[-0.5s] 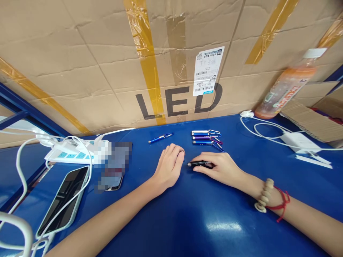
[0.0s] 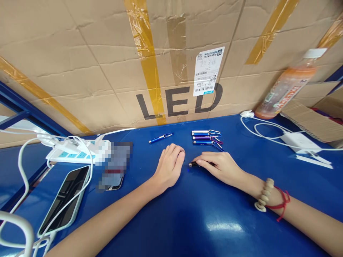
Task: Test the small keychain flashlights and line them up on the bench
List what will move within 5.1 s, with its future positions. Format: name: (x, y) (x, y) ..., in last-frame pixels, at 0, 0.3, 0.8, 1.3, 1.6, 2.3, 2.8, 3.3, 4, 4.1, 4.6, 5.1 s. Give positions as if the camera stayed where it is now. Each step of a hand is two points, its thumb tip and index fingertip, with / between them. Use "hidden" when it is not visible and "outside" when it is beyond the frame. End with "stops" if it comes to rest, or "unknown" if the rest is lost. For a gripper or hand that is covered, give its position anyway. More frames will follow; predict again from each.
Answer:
black keychain flashlight: (199, 164) (200, 160) (199, 160) (199, 162) (199, 160) (200, 160) (202, 146) stops
blue keychain flashlight: (159, 138) (159, 138) (159, 138) (159, 138) (159, 138) (159, 138) (159, 138) (160, 138) (172, 145) (174, 146) (176, 144) (201, 160)
left hand: (182, 151)/(185, 157) (182, 150)/(185, 157) (182, 150)/(185, 157) (183, 151)/(185, 158) (182, 151)/(185, 157) (182, 150)/(185, 157) (177, 150)/(176, 140) (171, 150)/(168, 139) (173, 151)/(173, 142) (173, 150)/(174, 143) (174, 146)/(176, 145) (195, 161)/(195, 159)
right hand: (197, 160)/(192, 165) (195, 162)/(191, 160) (194, 163)/(192, 161) (194, 164)/(192, 163) (195, 161)/(191, 161) (199, 156)/(194, 161) (205, 149)/(202, 145) (207, 148)/(202, 146) (208, 148)/(202, 150) (208, 148)/(202, 150) (204, 151)/(198, 144) (197, 163)/(191, 159)

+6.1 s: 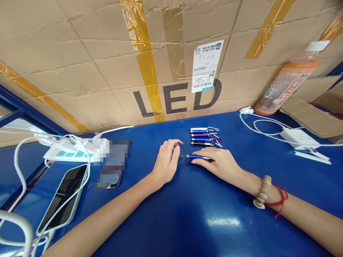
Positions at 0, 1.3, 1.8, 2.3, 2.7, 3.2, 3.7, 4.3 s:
blue keychain flashlight: (198, 157) (200, 158) (199, 157) (199, 157) (198, 157) (198, 158) (199, 157) (204, 150)
right hand: (192, 160)/(190, 157) (192, 162)/(192, 158) (193, 160)/(192, 156) (193, 159)/(192, 156) (192, 159)/(192, 157) (192, 161)/(191, 159) (193, 159)/(191, 157) (201, 152)/(202, 149)

